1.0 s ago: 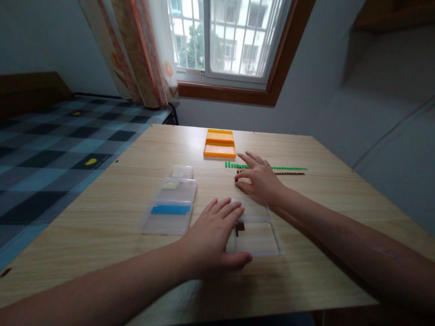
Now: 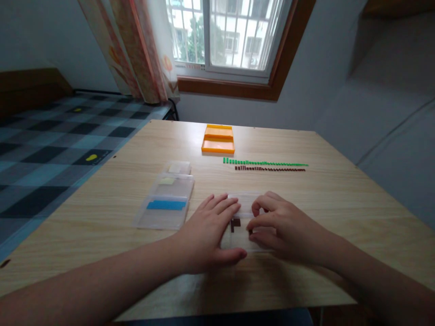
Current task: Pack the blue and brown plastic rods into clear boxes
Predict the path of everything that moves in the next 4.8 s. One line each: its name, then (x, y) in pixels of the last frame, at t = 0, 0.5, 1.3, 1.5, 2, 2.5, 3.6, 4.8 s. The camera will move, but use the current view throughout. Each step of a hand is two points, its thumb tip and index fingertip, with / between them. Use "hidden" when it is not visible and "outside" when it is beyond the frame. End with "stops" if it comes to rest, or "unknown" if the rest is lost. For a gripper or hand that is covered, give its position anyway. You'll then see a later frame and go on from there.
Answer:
short brown plastic rod: (251, 232) (248, 232) (245, 232) (244, 233) (244, 234) (244, 235) (244, 223) (243, 222)
right hand: (252, 234)/(250, 237) (253, 232)/(249, 235) (252, 232)/(253, 242) (250, 233)/(253, 242) (253, 233)/(247, 241) (247, 235)/(249, 243) (252, 225)/(245, 232) (256, 220)/(249, 226)

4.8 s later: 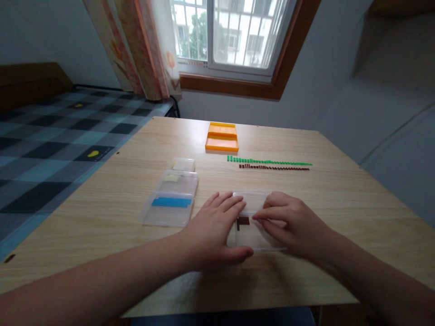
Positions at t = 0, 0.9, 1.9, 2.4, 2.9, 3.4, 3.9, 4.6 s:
short brown plastic rod: (240, 166) (240, 168) (260, 232) (257, 236) (254, 237) (243, 228) stops
right hand: (262, 218)/(254, 224) (242, 170)/(237, 170) (264, 234)/(262, 240) (260, 239)/(260, 243) (266, 238)/(257, 245) (255, 231)/(252, 237) stops

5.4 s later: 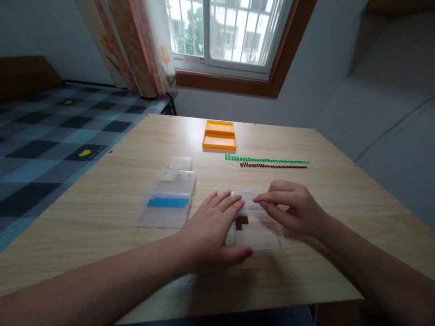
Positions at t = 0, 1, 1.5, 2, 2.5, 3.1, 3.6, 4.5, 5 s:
short brown plastic rod: (241, 165) (242, 174) (249, 177) (256, 233) (253, 234) (244, 227) stops
right hand: (263, 204)/(254, 205) (247, 175)/(240, 172) (252, 180)/(249, 182) (260, 232)/(259, 241) (262, 237)/(258, 246) (253, 233)/(250, 239) (254, 232)/(250, 239) (266, 174)/(257, 166) (258, 169)/(250, 161)

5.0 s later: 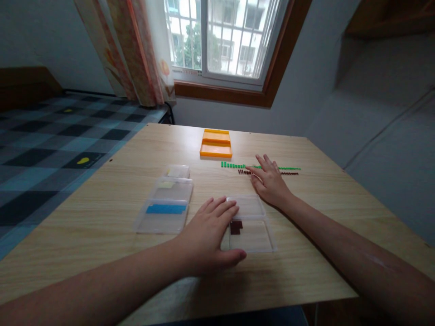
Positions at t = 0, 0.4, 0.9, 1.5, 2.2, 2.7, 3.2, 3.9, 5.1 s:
right hand: (253, 176)/(246, 168) (254, 175)/(246, 167) (250, 177)/(241, 170) (272, 166)/(264, 158) (256, 177)/(252, 175) (263, 177)/(255, 171) (263, 179)/(255, 177) (262, 178)/(255, 175) (257, 178)/(254, 177)

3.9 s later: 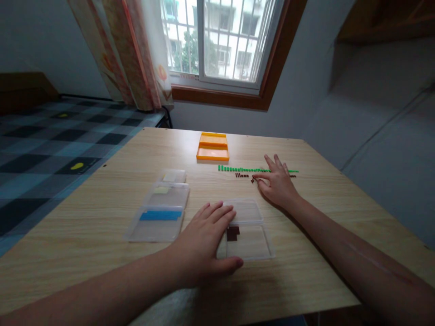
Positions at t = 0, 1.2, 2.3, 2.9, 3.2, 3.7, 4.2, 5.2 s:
short brown plastic rod: (252, 181) (252, 181) (247, 240) (247, 242) (247, 241) (247, 241) (242, 240) (241, 239)
right hand: (260, 182)/(253, 178) (255, 182)/(252, 181) (253, 242)/(251, 250) (256, 243)/(253, 250) (257, 242)/(250, 249) (257, 246)/(252, 253) (251, 243)/(246, 249) (251, 247)/(245, 250)

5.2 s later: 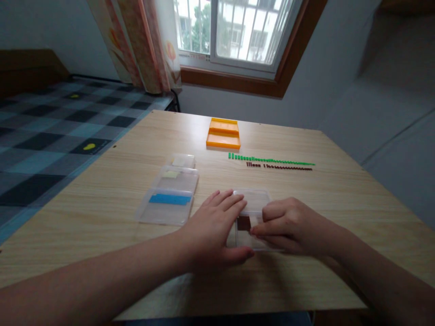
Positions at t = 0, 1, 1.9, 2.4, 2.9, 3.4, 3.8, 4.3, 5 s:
right hand: (260, 237)/(254, 239) (260, 232)/(260, 240) (259, 227)/(258, 234) (264, 242)/(253, 246) (259, 239)/(251, 244) (265, 231)/(257, 238) (262, 229)/(264, 240) (262, 226)/(261, 235) (256, 168)/(248, 164)

